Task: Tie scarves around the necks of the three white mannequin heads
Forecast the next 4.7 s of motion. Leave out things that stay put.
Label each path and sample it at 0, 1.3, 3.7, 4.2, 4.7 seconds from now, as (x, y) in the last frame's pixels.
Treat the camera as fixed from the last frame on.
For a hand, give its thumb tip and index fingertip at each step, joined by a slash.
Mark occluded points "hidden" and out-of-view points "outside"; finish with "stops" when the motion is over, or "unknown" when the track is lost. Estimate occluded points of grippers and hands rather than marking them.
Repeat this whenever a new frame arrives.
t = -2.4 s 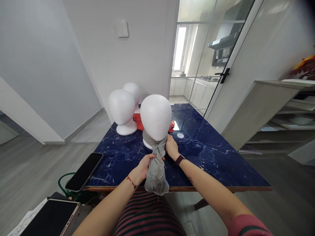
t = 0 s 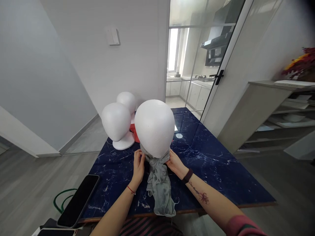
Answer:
white mannequin head: (155, 130) (184, 99) stops
gray scarf: (159, 178) (163, 167) (181, 118) stops
left hand: (144, 154)/(145, 156) (162, 162)/(165, 161) (163, 161)/(166, 160) (149, 160)/(150, 162) (150, 161)/(151, 165)
right hand: (165, 150)/(164, 147) (165, 150)/(165, 151) (195, 121)/(194, 121) (146, 152)/(143, 153) (148, 153)/(145, 155)

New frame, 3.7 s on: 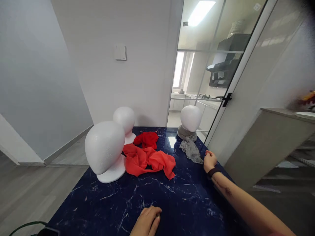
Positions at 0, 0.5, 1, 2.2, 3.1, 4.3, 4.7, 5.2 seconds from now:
white mannequin head: (105, 151) (105, 151) (105, 151) (107, 150) (126, 164) (135, 164) stops
coral red scarf: (148, 161) (148, 161) (148, 161) (146, 165) (182, 158) stops
left hand: (160, 218)/(164, 213) (138, 212)/(141, 217) (139, 216)/(141, 223) (116, 168)/(102, 161) (134, 186)/(118, 175) (140, 192)/(126, 172) stops
right hand: (204, 151)/(202, 151) (137, 194)/(132, 195) (139, 199)/(134, 201) (138, 183)/(138, 174) (184, 176)/(187, 171) (180, 178)/(183, 176) stops

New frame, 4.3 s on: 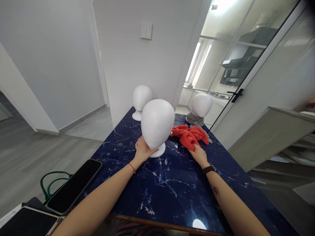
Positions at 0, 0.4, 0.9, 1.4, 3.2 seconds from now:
left hand: (157, 149)/(146, 135) (158, 149)/(149, 134) (157, 149)/(149, 135) (157, 149)/(149, 135) (155, 148)/(140, 136)
right hand: (188, 147)/(190, 147) (188, 147)/(190, 147) (188, 147)/(190, 148) (188, 147)/(190, 147) (192, 142)/(193, 139)

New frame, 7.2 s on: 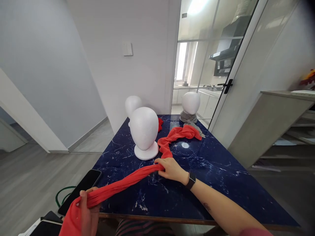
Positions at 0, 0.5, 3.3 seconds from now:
coral red scarf: (157, 166) (166, 159) (161, 158)
left hand: (85, 190)/(95, 190) (119, 179)/(121, 174) (139, 154)/(145, 153)
right hand: (160, 171)/(155, 164) (186, 149)/(183, 149) (163, 158)/(163, 154)

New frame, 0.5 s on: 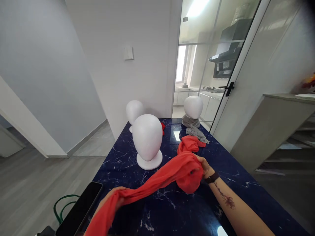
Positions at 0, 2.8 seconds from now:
coral red scarf: (172, 172) (166, 169)
left hand: (123, 197)/(124, 189) (143, 165)/(148, 164)
right hand: (193, 160)/(189, 159) (168, 169)/(167, 164)

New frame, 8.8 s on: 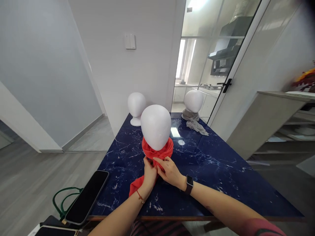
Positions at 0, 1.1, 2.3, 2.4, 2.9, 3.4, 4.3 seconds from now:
coral red scarf: (156, 155) (155, 160) (160, 164) (160, 164) (160, 162) (157, 160) (159, 157)
left hand: (159, 162)/(151, 155) (154, 156)/(153, 158) (159, 155)/(160, 161) (159, 154)/(158, 162) (156, 154)/(155, 164) (158, 156)/(159, 165) (159, 156)/(160, 157)
right hand: (158, 166)/(152, 158) (158, 170)/(155, 166) (159, 169)/(159, 170) (160, 171)/(162, 172) (160, 166)/(158, 164) (165, 150)/(162, 154) (165, 155)/(164, 151)

